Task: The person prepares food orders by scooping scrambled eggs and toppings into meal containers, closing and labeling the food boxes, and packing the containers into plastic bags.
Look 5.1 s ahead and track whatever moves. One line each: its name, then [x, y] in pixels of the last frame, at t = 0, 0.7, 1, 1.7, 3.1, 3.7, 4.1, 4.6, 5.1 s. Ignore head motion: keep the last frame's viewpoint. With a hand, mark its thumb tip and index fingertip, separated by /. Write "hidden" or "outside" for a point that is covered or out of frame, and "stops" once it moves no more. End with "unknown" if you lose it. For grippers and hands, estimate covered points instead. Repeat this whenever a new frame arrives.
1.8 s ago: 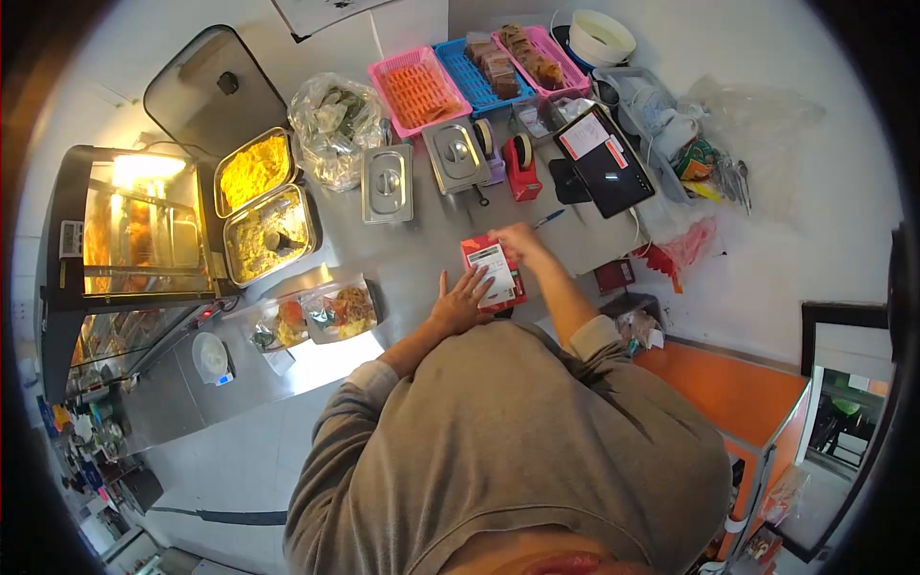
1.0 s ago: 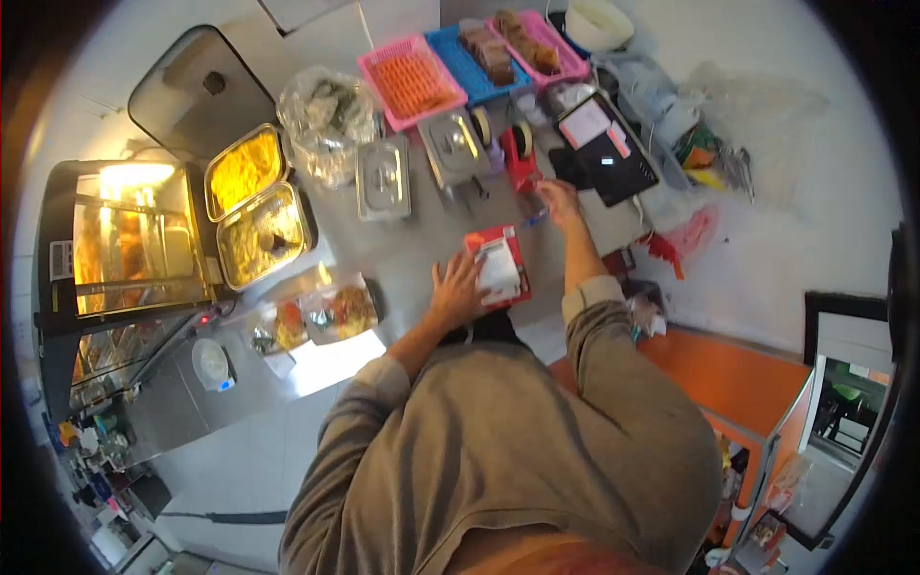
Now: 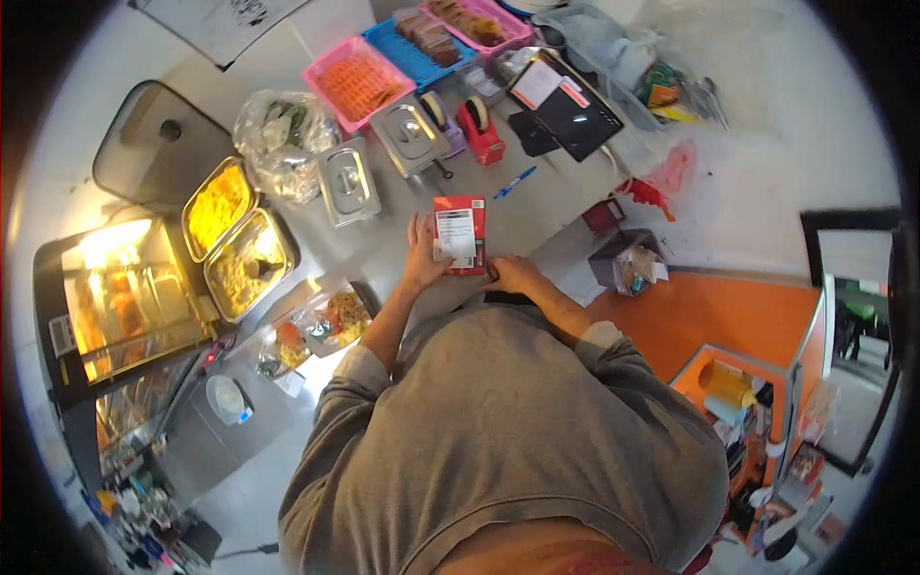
red food box with white label: [460, 236] [462, 213] [439, 231] [416, 241] [438, 253] [445, 249] stops
small packet of green condiment: hidden hidden hidden [302, 102] hidden [475, 280] [461, 273] hidden hidden
left hand: [453, 255]/[432, 217] [479, 249]/[428, 228] [459, 269]/[413, 236] [449, 277]/[414, 257] [474, 284]/[426, 269] [465, 285]/[438, 270] [467, 285]/[436, 269] [468, 285]/[435, 264] [472, 279]/[430, 256]
right hand: [487, 286]/[498, 270] [426, 106]/[435, 107] [300, 117]/[297, 119] [314, 102]/[307, 101] [485, 265]/[476, 269] [488, 273]/[480, 277] [485, 284]/[474, 281] [494, 289]/[474, 277] [503, 257]/[493, 254]

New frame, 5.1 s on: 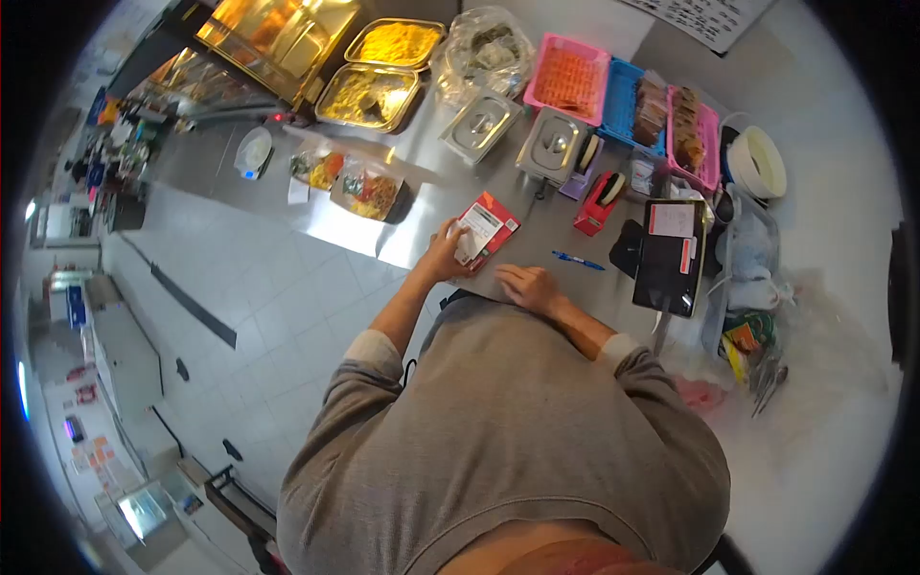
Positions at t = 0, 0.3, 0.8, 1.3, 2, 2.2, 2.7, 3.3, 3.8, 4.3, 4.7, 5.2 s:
red food box with white label: [482, 230] [500, 226] [546, 256] [582, 298] hidden hidden hidden hidden hidden hidden hidden hidden
large clear plastic bag: hidden hidden [686, 333] [686, 333] [691, 376] [692, 388] [694, 417] [641, 574] [487, 569] [338, 535] [366, 570] [372, 564]
left hand: [471, 275]/[467, 228] [494, 268]/[490, 221] [536, 287]/[544, 247] [624, 385]/[637, 377] [681, 396]/[708, 382] [672, 387]/[701, 374] [692, 399]/[702, 381] [706, 490]/[690, 509] [542, 557]/[544, 554] [476, 543]/[464, 534] [436, 548]/[427, 537] [432, 561]/[427, 560]
right hand: [505, 287]/[502, 277] [566, 297]/[566, 294] [695, 394]/[701, 392] [716, 371]/[723, 371] [722, 380]/[724, 378] [719, 376]/[720, 374] [708, 479]/[708, 478] outside outside [311, 518]/[308, 514] outside outside

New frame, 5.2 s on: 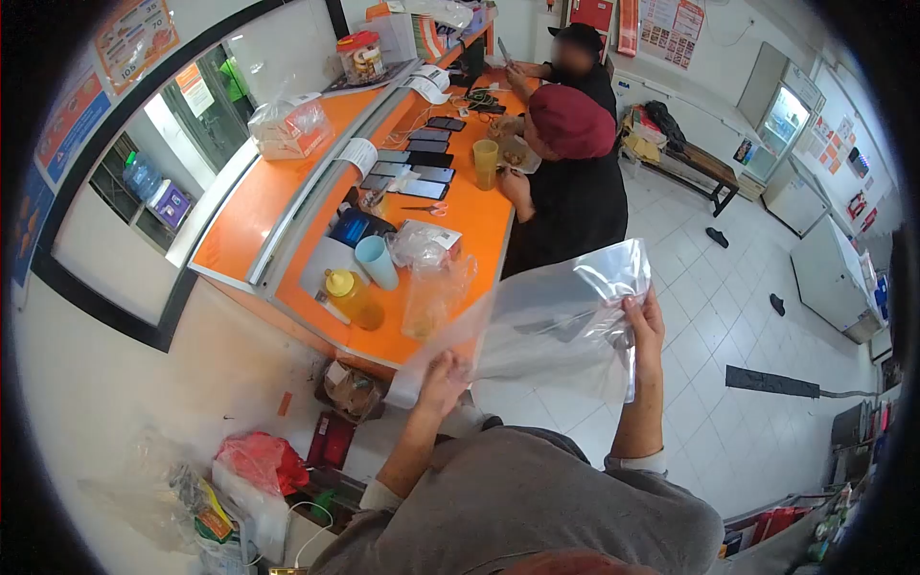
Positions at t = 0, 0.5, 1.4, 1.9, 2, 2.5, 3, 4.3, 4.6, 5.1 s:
large clear plastic bag: [539, 328] [539, 350] [473, 316] [465, 399] [447, 393] [455, 347] [477, 308] outside outside outside
left hand: [456, 362]/[463, 356] [467, 360]/[471, 359] [411, 323]/[387, 332] [417, 350]/[420, 341] [418, 343]/[422, 338] [381, 364]/[381, 352] [454, 413]/[459, 402] outside outside outside
right hand: [623, 302]/[623, 276] [601, 315]/[608, 311] [538, 345]/[555, 330] [534, 406]/[547, 385] [497, 411]/[515, 375] [520, 330]/[539, 322] [548, 337]/[542, 327] outside outside outside

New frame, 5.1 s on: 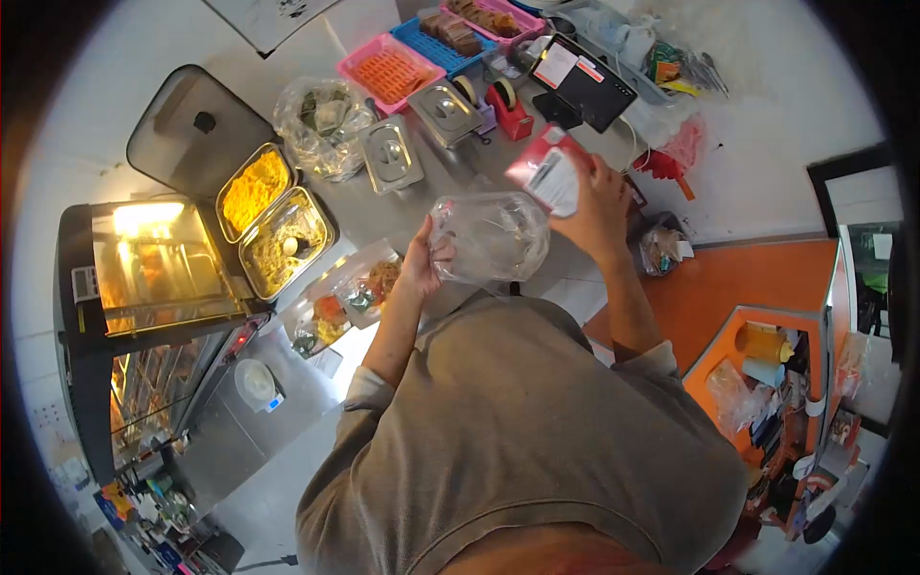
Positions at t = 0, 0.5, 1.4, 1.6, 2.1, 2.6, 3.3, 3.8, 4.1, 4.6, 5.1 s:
red food box with white label: [553, 171] [501, 234] [517, 210] [503, 205] [513, 192] stops
large clear plastic bag: [489, 239] [487, 247] [514, 207] [506, 197] [530, 178] stops
small clear plastic packet: hidden hidden hidden hidden hidden hidden hidden hidden hidden outside [735, 217]
left hand: [427, 217]/[444, 233] [443, 244]/[451, 253] [526, 241]/[535, 215] [515, 207]/[515, 190] [700, 156]/[697, 143] [695, 48]/[690, 48] outside [536, 46]/[525, 47] [541, 37]/[535, 35] outside [720, 216]/[717, 214]
right hand: [554, 218]/[573, 153] [514, 254]/[491, 212] [633, 252]/[638, 238] [670, 316]/[673, 309] [676, 295]/[679, 289] [699, 210]/[701, 206] [683, 163]/[681, 158] [684, 166]/[683, 158] [687, 184]/[688, 179] [697, 160]/[698, 149] [749, 231]/[753, 217]

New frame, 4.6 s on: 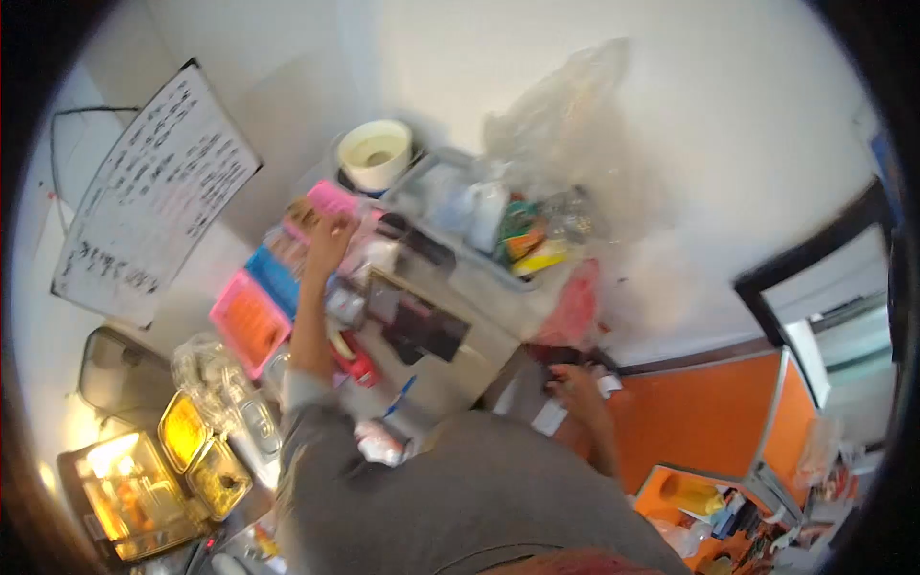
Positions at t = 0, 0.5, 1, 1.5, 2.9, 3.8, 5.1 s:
red food box with white label: [381, 443] [381, 443] [381, 443] [381, 443] [381, 443] [362, 464] [317, 512]
large clear plastic bag: [379, 443] [379, 443] [379, 443] [357, 464] [364, 446] [354, 462] [308, 486]
small clear plastic packet: [355, 233] [582, 477] [505, 548] [384, 475] [356, 472] hidden hidden
left hand: [360, 229]/[354, 228] [567, 471]/[566, 465] [491, 558]/[494, 546] [351, 473]/[346, 461] [356, 459]/[352, 451] [350, 469]/[338, 447] [281, 502]/[248, 487]
right hand: [551, 389]/[555, 369] [591, 502]/[602, 479] [509, 551]/[513, 536] [380, 484]/[383, 474] [355, 478]/[352, 467] [358, 488]/[353, 473] [365, 485]/[368, 460]

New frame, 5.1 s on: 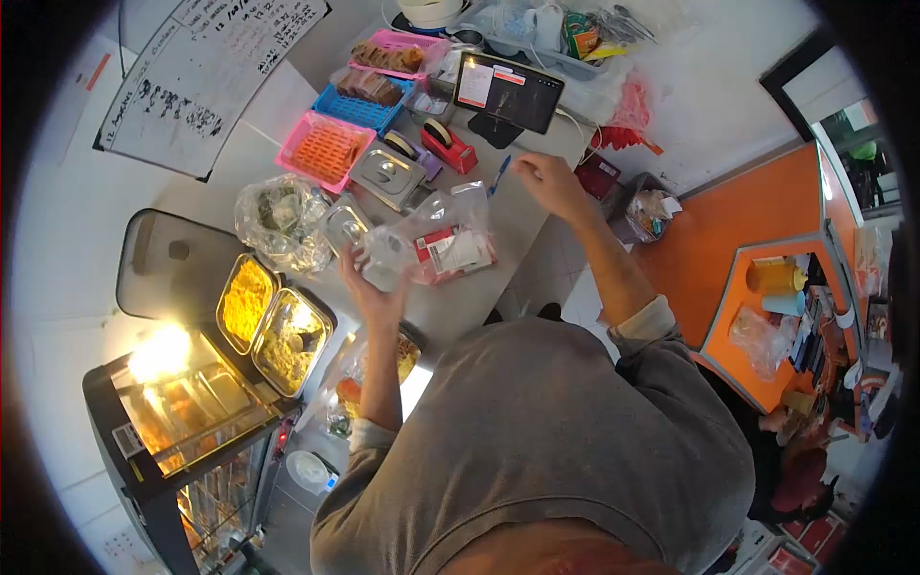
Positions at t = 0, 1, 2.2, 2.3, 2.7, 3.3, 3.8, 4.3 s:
red food box with white label: [453, 252] [652, 294] [708, 190] [683, 180] [533, 180] [486, 211] [480, 222] [489, 223]
large clear plastic bag: [431, 239] [637, 279] [679, 166] [651, 163] [517, 189] [477, 218] [477, 233] [485, 229]
left hand: [402, 257]/[361, 237] [628, 272]/[631, 246] [692, 144]/[671, 133] [662, 148]/[641, 135] [522, 195]/[509, 178] [489, 209]/[480, 216] [503, 228]/[482, 230] [491, 237]/[491, 238]
right hand: [507, 203]/[507, 174] [607, 259]/[628, 249] [732, 226]/[715, 224] [736, 222]/[722, 219] [655, 116]/[650, 119] [434, 75]/[432, 80] [429, 109]/[430, 108] [431, 77]/[426, 79]

